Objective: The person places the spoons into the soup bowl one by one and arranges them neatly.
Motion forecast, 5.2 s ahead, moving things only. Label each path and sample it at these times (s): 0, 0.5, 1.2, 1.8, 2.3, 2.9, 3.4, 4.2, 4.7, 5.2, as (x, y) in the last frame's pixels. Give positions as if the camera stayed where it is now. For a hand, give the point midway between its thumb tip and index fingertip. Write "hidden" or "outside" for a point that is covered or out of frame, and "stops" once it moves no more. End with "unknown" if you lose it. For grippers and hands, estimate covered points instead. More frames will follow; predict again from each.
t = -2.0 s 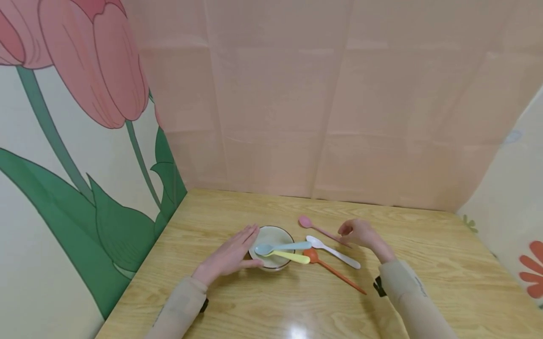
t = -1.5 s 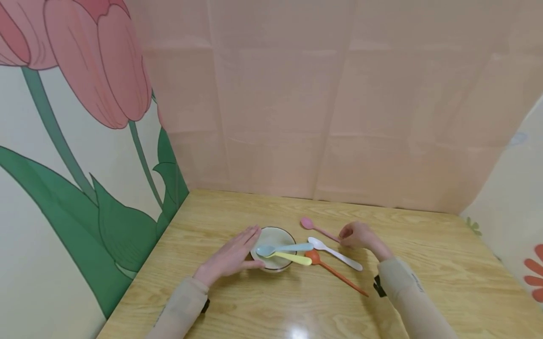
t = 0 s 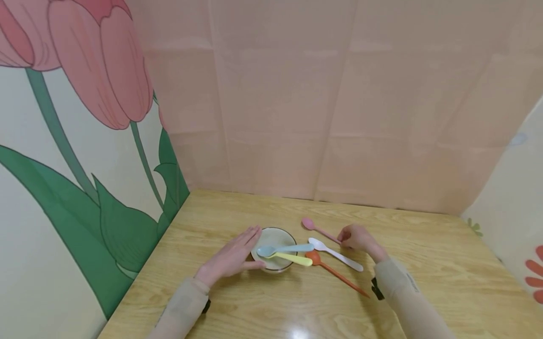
pink plastic spoon: (326, 234) (327, 234) (329, 225) (321, 222) (313, 221) (301, 227) (295, 233) (288, 242) (285, 246) (284, 246)
right hand: (351, 245) (353, 244) (357, 235) (350, 229) (343, 227) (333, 230) (326, 232) (317, 238) stops

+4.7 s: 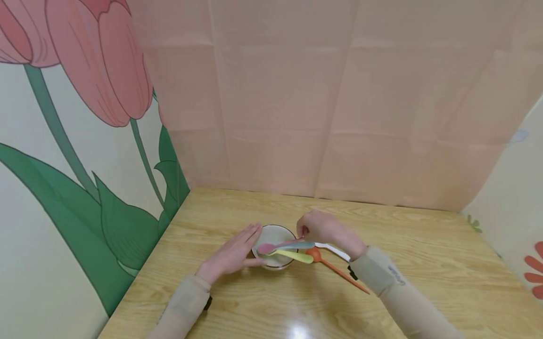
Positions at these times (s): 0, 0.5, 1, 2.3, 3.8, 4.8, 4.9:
right hand: (315, 238) (314, 237) (320, 234) (347, 242) (361, 258) (358, 261) (358, 261)

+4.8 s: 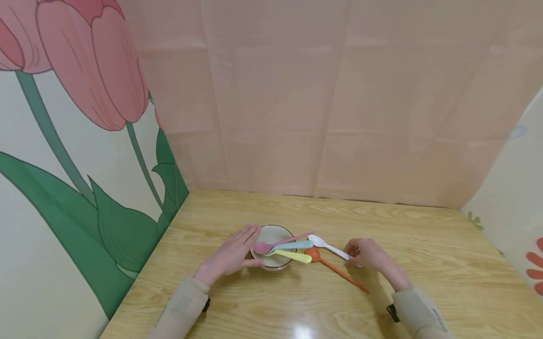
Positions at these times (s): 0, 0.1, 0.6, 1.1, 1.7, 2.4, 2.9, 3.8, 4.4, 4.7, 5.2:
white plastic spoon: (334, 250) (334, 250) (334, 250) (338, 247) (344, 236) (339, 225) (332, 221) (315, 223) (306, 226) (303, 226) (296, 230)
right hand: (357, 260) (356, 260) (358, 259) (360, 256) (367, 247) (363, 234) (355, 229) (341, 227) (332, 228) (329, 228) (322, 229)

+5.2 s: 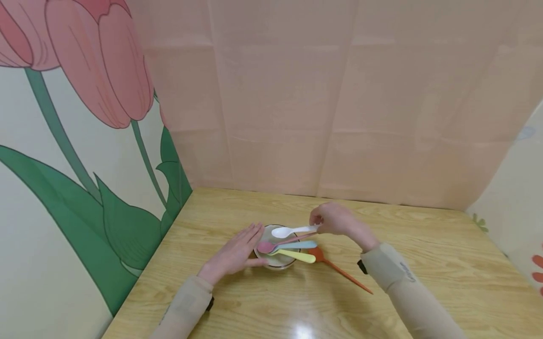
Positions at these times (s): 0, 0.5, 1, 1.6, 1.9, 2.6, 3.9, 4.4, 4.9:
white plastic spoon: (300, 230) (292, 235) (287, 236) stops
right hand: (326, 229) (317, 233) (311, 235) (309, 232) (310, 230) (319, 230) (341, 247) (346, 257) (350, 267)

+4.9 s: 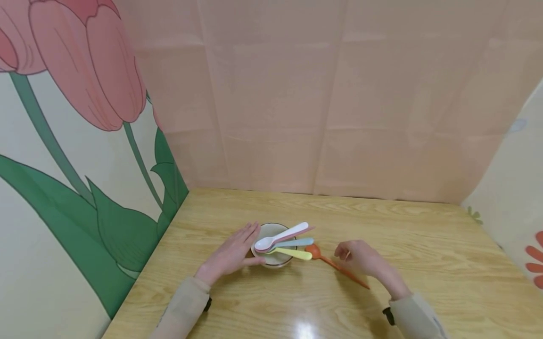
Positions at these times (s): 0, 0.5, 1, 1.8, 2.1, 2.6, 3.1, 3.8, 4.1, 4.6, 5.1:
orange plastic spoon: (336, 266) (336, 266) (336, 267) (340, 263) (346, 254) (351, 242) (349, 231) (333, 220) (323, 217) (306, 220) (298, 225)
right hand: (347, 262) (351, 272) (351, 274) (355, 268) (363, 260) (368, 248) (365, 237) (350, 223) (340, 220) (324, 221) (317, 224)

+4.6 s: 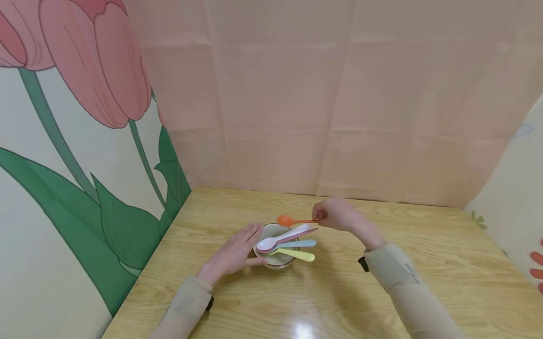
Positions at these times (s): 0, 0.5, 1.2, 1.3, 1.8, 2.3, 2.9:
orange plastic spoon: (310, 221) (301, 225) (292, 229) (291, 229) (286, 230) (285, 231) (284, 226)
right hand: (328, 222) (320, 225) (311, 226) (309, 227) (303, 228) (301, 226) (314, 221)

